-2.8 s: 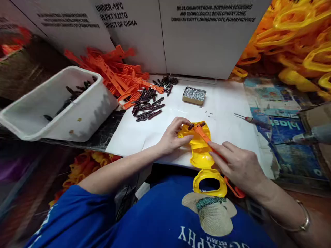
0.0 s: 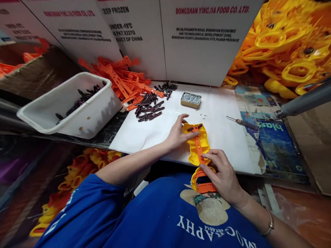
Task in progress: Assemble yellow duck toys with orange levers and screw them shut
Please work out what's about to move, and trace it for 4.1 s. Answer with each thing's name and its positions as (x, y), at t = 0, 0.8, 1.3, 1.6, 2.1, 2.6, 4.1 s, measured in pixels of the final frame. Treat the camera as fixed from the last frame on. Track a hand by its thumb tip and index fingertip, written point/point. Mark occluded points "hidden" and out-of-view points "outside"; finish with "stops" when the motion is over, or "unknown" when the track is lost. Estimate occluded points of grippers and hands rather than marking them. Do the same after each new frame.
yellow duck shell half: (198, 152) (163, 130) (164, 130) (164, 136) (180, 142) (187, 143) (185, 139)
orange plastic lever: (201, 160) (166, 136) (167, 137) (167, 143) (183, 149) (189, 151) (192, 150)
small black plastic pin: hidden hidden (174, 89) (178, 106) (190, 128) (194, 123) (191, 116)
left hand: (200, 134)/(189, 119) (167, 122)/(167, 117) (168, 122)/(167, 115) (166, 125)/(167, 118) (188, 132)/(185, 122) (197, 134)/(189, 123) (196, 127)/(185, 116)
right hand: (204, 162)/(202, 156) (176, 88)/(174, 89) (175, 92)/(174, 92) (177, 106)/(176, 105) (191, 128)/(191, 124) (193, 127)/(194, 123) (185, 121)/(195, 112)

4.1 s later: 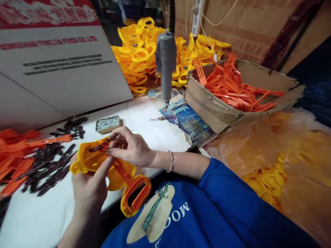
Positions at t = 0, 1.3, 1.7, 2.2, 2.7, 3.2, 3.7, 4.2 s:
yellow duck shell half: (111, 172) (113, 172) (113, 173) (116, 172) (117, 165) (123, 170) (126, 168) (124, 165)
orange plastic lever: (126, 176) (132, 187) (129, 189) (133, 187) (123, 172) (129, 177) (131, 175) (130, 174)
small black plastic pin: (106, 145) (110, 162) (112, 164) (113, 164) (87, 150) (102, 146) (104, 145) (100, 146)
yellow duck shell half with wiring: hidden hidden hidden hidden hidden hidden (171, 92) (184, 93)
left hand: (115, 154)/(103, 148) (124, 169)/(88, 162) (123, 173)/(86, 165) (125, 173)/(94, 163) (106, 152)/(110, 146) (117, 150)/(119, 147) (120, 149)/(122, 148) (116, 152)/(119, 147)
right hand: (101, 155)/(110, 139) (113, 160)/(110, 158) (112, 163)/(115, 159) (117, 162)/(111, 157) (195, 98)/(194, 99) (168, 80)/(171, 77) (160, 92)/(162, 90) (184, 77)/(183, 75)

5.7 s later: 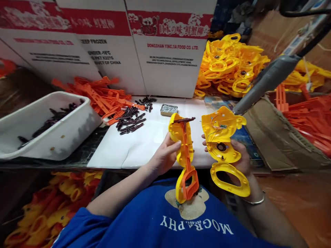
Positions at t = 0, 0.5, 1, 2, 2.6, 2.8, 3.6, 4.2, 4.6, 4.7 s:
yellow duck shell half: (182, 150) (179, 150) (181, 150) (178, 148) (177, 147) (177, 146) (177, 146) (179, 145) (181, 141) (178, 140)
orange plastic lever: (188, 163) (187, 172) (191, 181) (190, 182) (191, 184) (192, 181) (190, 181) (192, 181) (190, 180) (187, 178)
yellow duck shell half with wiring: (223, 146) (200, 146) (197, 147) (191, 142) (191, 144) (190, 142) (192, 146) (190, 142) (193, 132) (189, 127)
left hand: (183, 142)/(184, 128) (184, 142)/(179, 126) (186, 144)/(176, 126) (186, 147)/(173, 124) (183, 154)/(183, 137) (183, 151)/(181, 137) (183, 148)/(179, 133) (185, 151)/(181, 135) (186, 152)/(175, 124) (184, 153)/(168, 119)
right hand: (229, 139)/(214, 134) (200, 140)/(194, 130) (195, 141)/(191, 130) (188, 144)/(186, 131) (185, 165)/(187, 140) (187, 159)/(185, 140) (191, 154)/(185, 141) (188, 160)/(185, 142) (189, 146)/(190, 137) unknown

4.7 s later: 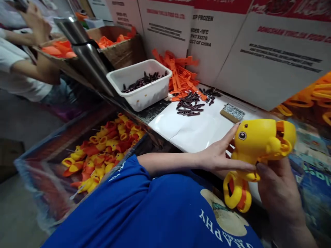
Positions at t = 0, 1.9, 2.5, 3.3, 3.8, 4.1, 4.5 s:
yellow duck shell half: (249, 152) (226, 147) (227, 149) (230, 147) (237, 160) (238, 161) (246, 167)
yellow duck shell half with wiring: (282, 146) (240, 157) (247, 161) (250, 162) (259, 165) (259, 165) (266, 168)
left hand: (258, 171)/(244, 122) (223, 162)/(230, 149) (222, 172)/(241, 147) (239, 173)/(238, 125) (239, 180)/(247, 136) (250, 184)/(239, 139) (254, 198)/(256, 149)

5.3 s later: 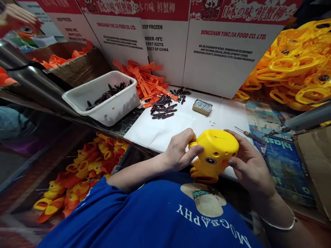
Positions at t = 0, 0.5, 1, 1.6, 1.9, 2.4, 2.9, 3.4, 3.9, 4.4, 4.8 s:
yellow duck shell half: (210, 156) (207, 147) (199, 143) (219, 140) (216, 143) (213, 145) (212, 145) (215, 152) (214, 152) (219, 158) (218, 158)
orange plastic lever: (203, 179) (193, 174) (190, 171) (192, 168) (190, 171) (190, 171) (189, 174) hidden hidden hidden hidden
yellow duck shell half with wiring: (223, 143) (224, 138) (214, 137) (227, 120) (223, 124) (221, 126) (220, 127) (221, 133) (220, 133) (220, 137) (220, 136)
left hand: (203, 149)/(193, 147) (205, 127)/(192, 136) (212, 136)/(198, 125) (219, 160)/(212, 146) (216, 162)/(207, 149) (214, 165)/(209, 151) (213, 164)/(206, 154) (210, 176)/(209, 156) (208, 175)/(207, 154) (207, 181)/(206, 164) (206, 181)/(203, 165)
right hand: (226, 158)/(225, 133) (223, 143)/(216, 126) (214, 140)/(209, 125) (216, 154)/(215, 138) (212, 155)/(211, 142) (212, 156)/(211, 145) (211, 157)/(210, 145) (206, 166)/(207, 151) (210, 166)/(208, 153) (204, 177)/(204, 158) (204, 177)/(203, 163)

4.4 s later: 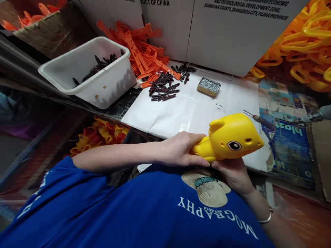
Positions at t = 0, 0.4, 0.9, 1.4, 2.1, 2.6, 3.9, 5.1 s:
yellow duck shell half: (227, 143) (226, 143) (221, 139) (222, 141) (222, 138) (201, 116) (208, 147) (210, 143)
yellow duck shell half with wiring: (231, 121) (230, 120) (227, 117) (228, 120) (229, 116) (215, 122) (211, 126) (205, 124)
left hand: (213, 167)/(211, 150) (211, 167)/(208, 150) (215, 163)/(209, 146) (214, 163)/(209, 146) (213, 162)/(208, 144) (203, 134)/(208, 126) (227, 147)/(221, 121) (218, 141)/(208, 120)
right hand: (209, 162)/(209, 143) (209, 163)/(207, 148) (209, 158)/(208, 140) (211, 157)/(208, 140) (210, 153)/(207, 140) (205, 139)/(213, 121) (212, 156)/(206, 127) (203, 150)/(231, 127)

